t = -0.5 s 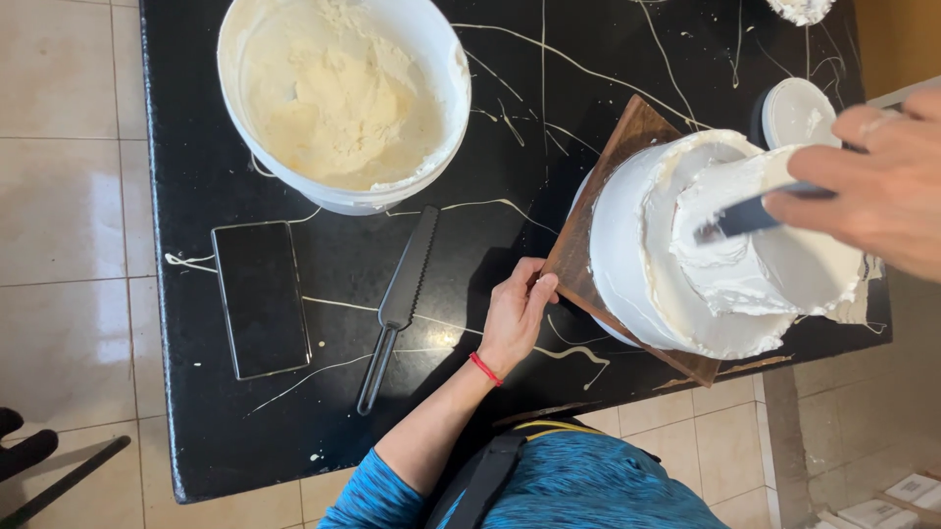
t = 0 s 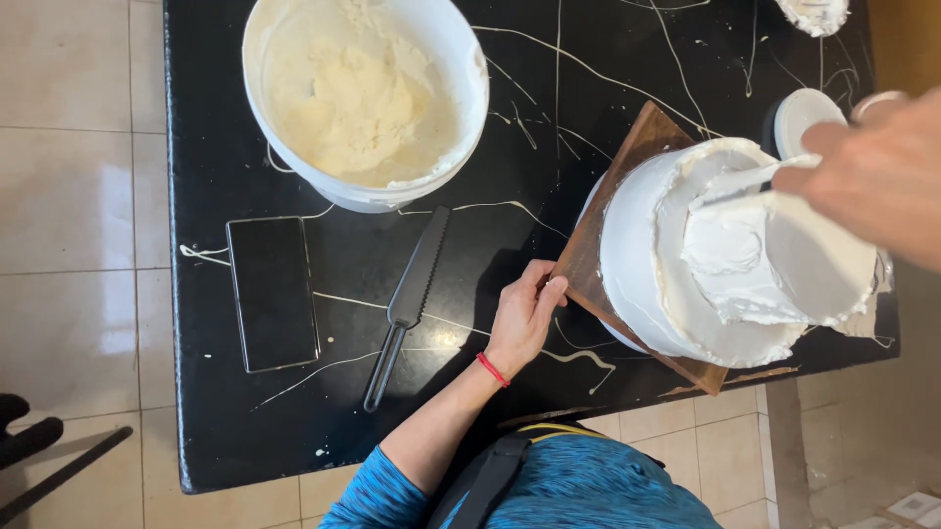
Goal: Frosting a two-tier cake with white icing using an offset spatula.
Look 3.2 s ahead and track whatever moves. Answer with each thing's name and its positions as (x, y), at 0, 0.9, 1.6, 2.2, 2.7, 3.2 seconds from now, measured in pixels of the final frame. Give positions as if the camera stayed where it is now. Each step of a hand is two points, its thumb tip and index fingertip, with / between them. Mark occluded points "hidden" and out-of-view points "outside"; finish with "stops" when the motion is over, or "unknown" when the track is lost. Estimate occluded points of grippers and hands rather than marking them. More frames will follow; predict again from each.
offset spatula: (747, 185) (752, 222) (736, 221) (740, 188) (802, 130) (729, 204)
two-tier white cake on wooden board: (712, 251) (709, 250) (704, 246) (702, 248) (707, 237) (696, 239)
left hand: (559, 281)/(564, 275) (558, 279)/(563, 274) (548, 227)/(559, 229) (548, 216)/(559, 217) (547, 222)/(556, 221) (548, 185)/(558, 185)
right hand: (839, 165)/(814, 173) (820, 199)/(803, 200) (802, 202)/(792, 204) (816, 169)/(809, 170) (857, 104)/(851, 113) (808, 178)/(793, 175)

